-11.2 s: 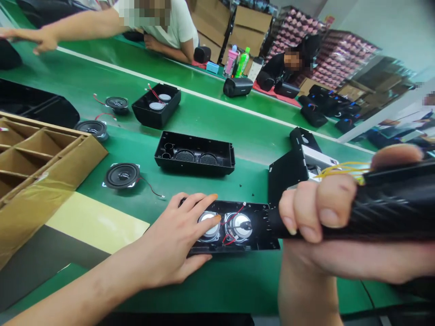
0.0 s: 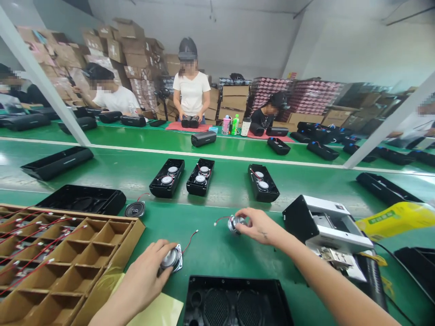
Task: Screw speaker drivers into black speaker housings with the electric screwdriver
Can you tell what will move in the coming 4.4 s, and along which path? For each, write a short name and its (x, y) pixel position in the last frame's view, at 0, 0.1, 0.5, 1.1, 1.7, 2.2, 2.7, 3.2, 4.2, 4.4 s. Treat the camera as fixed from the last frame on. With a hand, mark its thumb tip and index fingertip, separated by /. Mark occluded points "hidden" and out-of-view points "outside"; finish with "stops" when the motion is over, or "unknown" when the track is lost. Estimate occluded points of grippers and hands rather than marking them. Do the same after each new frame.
black electric screwdriver: (372, 276) (372, 276) (372, 276) (372, 276) (372, 276) (372, 276) (372, 276) (372, 276) (375, 287) (384, 286)
black speaker housing: (237, 303) (237, 303) (237, 303) (237, 303) (237, 303) (237, 303) (237, 303) (237, 303) (245, 310) (249, 310)
round speaker driver with wire: (171, 259) (172, 255) (220, 287) (220, 305) (219, 312) (223, 307) (223, 304) (223, 305) hidden hidden
round speaker driver with wire: (236, 224) (241, 228) (252, 270) (256, 306) (250, 309) (252, 310) (252, 309) (252, 310) (265, 313) (265, 313)
left hand: (167, 265)/(175, 250) (169, 261)/(174, 247) (212, 297)/(219, 268) (214, 314)/(226, 297) outside/(223, 309) (219, 312)/(226, 306) (219, 313)/(226, 304) (219, 313)/(225, 305) (251, 320)/(254, 294) (253, 315)/(254, 293)
right hand: (235, 226)/(235, 221) (241, 224)/(239, 223) (254, 277)/(247, 258) (263, 325)/(253, 296) outside/(247, 299) outside/(251, 300) (259, 323)/(251, 300) (258, 324)/(251, 299) (365, 274)/(373, 279) unknown

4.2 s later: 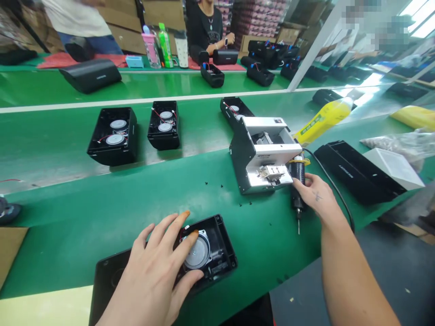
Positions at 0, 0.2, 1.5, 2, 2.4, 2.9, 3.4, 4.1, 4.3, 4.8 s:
black electric screwdriver: (298, 184) (303, 179) (396, 104) (406, 115) (341, 131) (267, 149) (248, 154) (227, 161) (222, 165) (429, 95)
black speaker housing: (167, 269) (166, 268) hidden (176, 258) (186, 258) (181, 261) stops

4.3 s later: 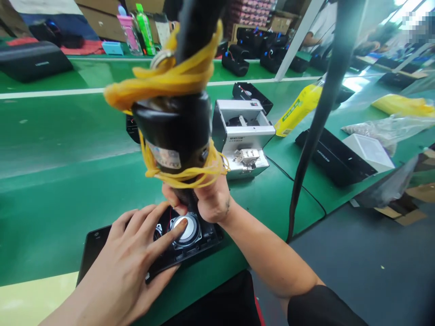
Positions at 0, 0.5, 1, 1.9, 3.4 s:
black electric screwdriver: (177, 140) (371, 45) (348, 56) hidden (71, 163)
black speaker housing: (151, 246) (149, 247) (150, 247) (164, 243) (166, 237)
left hand: (167, 255)/(185, 227) (157, 258)/(176, 231) (156, 257)/(177, 233) (168, 274)/(178, 240) (166, 267)/(177, 234)
right hand: (185, 168)/(171, 182) outside/(317, 47) (400, 49)/(298, 70) unknown

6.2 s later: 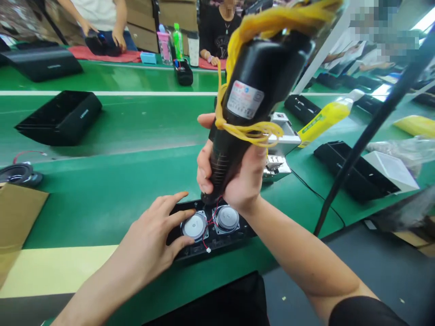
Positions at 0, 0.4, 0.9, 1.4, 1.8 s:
black electric screwdriver: (241, 113) (222, 124) (202, 137) (192, 143) (306, 99)
right hand: (260, 133)/(209, 151) (235, 139)/(199, 164) (216, 164)/(189, 178) (211, 168)/(190, 183) (321, 126)/(245, 126)

